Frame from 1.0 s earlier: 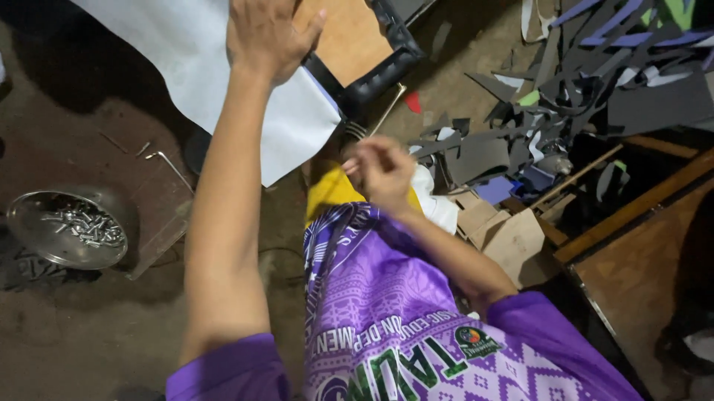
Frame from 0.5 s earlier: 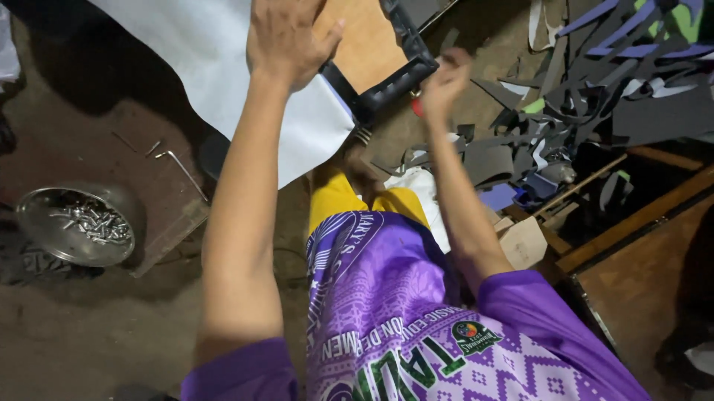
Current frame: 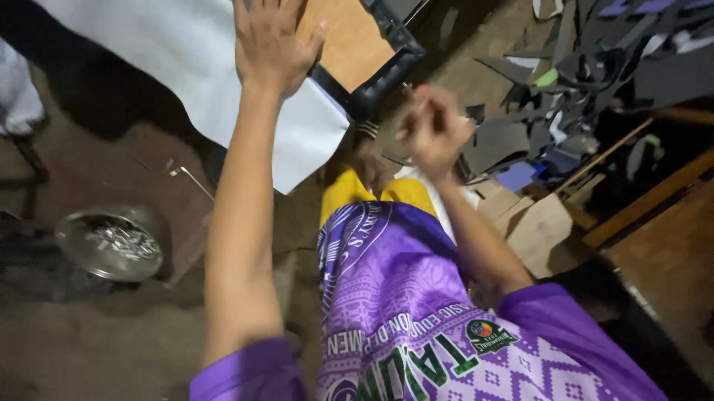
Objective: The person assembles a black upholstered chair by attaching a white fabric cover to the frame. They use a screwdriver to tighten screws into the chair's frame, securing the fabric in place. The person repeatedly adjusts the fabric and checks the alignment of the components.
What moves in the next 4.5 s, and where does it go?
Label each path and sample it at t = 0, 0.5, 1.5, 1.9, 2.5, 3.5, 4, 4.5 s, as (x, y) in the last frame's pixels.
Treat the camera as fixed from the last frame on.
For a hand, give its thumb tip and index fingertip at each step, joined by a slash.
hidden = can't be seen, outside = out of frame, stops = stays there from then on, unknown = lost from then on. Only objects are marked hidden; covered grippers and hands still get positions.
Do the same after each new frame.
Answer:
long L-shaped metal hex key: (411, 92) (391, 95) (381, 111) (398, 92) (423, 64) (364, 119) hidden hidden
left hand: (323, 20)/outside (355, 17)/outside (384, 27)/outside (384, 26)/outside (382, 24)/outside (376, 25)/outside stops
right hand: (422, 100)/(417, 96) (374, 107)/(394, 93) (359, 137)/(366, 129) unknown

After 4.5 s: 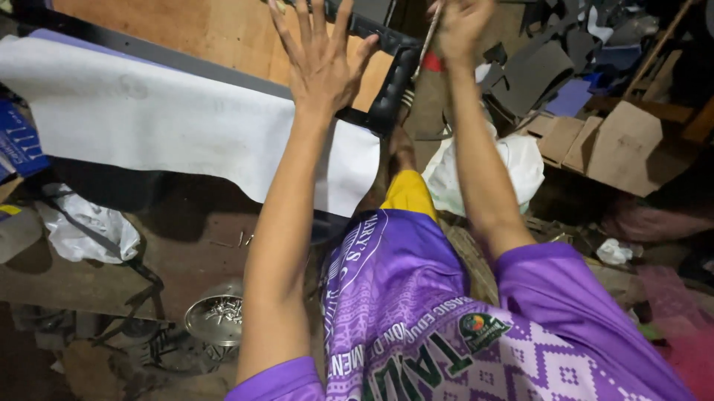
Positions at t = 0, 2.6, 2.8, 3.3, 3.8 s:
left hand: (378, 37)/outside (370, 43)/(345, 7) (372, 44)/(349, 11) (374, 46)/(349, 3) (370, 41)/outside

